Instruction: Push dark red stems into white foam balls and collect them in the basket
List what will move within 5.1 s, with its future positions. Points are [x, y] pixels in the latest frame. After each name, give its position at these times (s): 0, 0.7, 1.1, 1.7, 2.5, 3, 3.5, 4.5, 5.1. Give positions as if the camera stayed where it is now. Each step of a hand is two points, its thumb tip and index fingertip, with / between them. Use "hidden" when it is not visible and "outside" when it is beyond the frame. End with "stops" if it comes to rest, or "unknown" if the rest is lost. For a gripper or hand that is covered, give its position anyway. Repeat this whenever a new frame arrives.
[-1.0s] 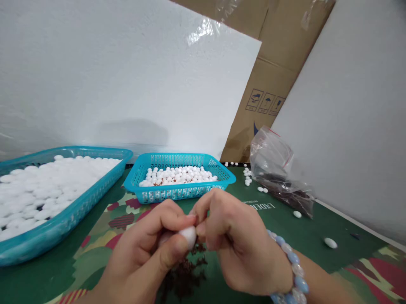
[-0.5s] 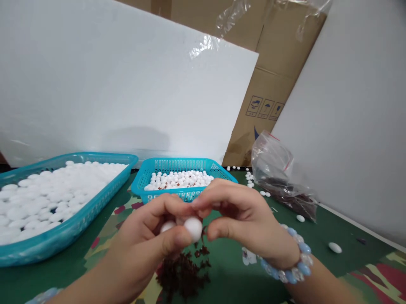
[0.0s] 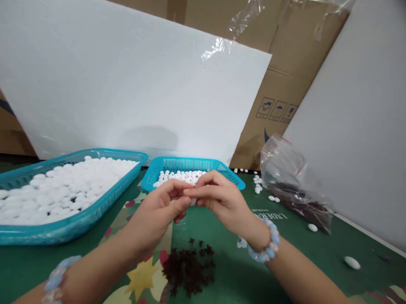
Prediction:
white foam ball: [168, 197] [159, 176] [164, 177] [175, 182] [185, 191] [187, 191] [191, 195] [191, 198] [195, 211]
dark red stem: hidden hidden hidden hidden [200, 198] [197, 195] [198, 200] [198, 200] [201, 209]
left hand: [195, 194]/[193, 194] [163, 178]/[156, 168] [169, 180]/[167, 169] [176, 182]/[177, 174] [188, 189]/[188, 185] [192, 189]/[190, 187] [197, 194]/[196, 189] [195, 198]/[195, 198] [198, 214]/[199, 215]
right hand: [199, 194]/[182, 200] [200, 279]/[174, 259] [190, 266]/[189, 265] [199, 236]/[196, 242] [203, 199]/[195, 199] [204, 203]/[201, 199] [197, 198]/[199, 203] [198, 196]/[198, 205] [195, 203]/[206, 214]

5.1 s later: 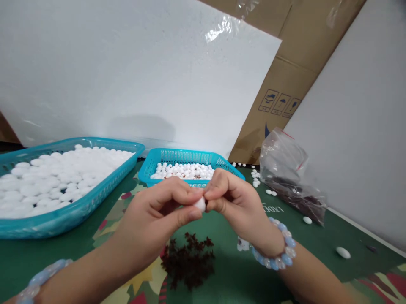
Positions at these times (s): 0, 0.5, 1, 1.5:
white foam ball: [200, 204] [194, 207] [194, 185] [192, 187]
left hand: [202, 208]/[205, 209] [198, 211]/[193, 212] [198, 183]/[198, 183] [195, 190]/[195, 190]
right hand: [201, 196]/[212, 208] [193, 201]/[198, 196] [194, 185]/[185, 184] [191, 191]/[179, 186]

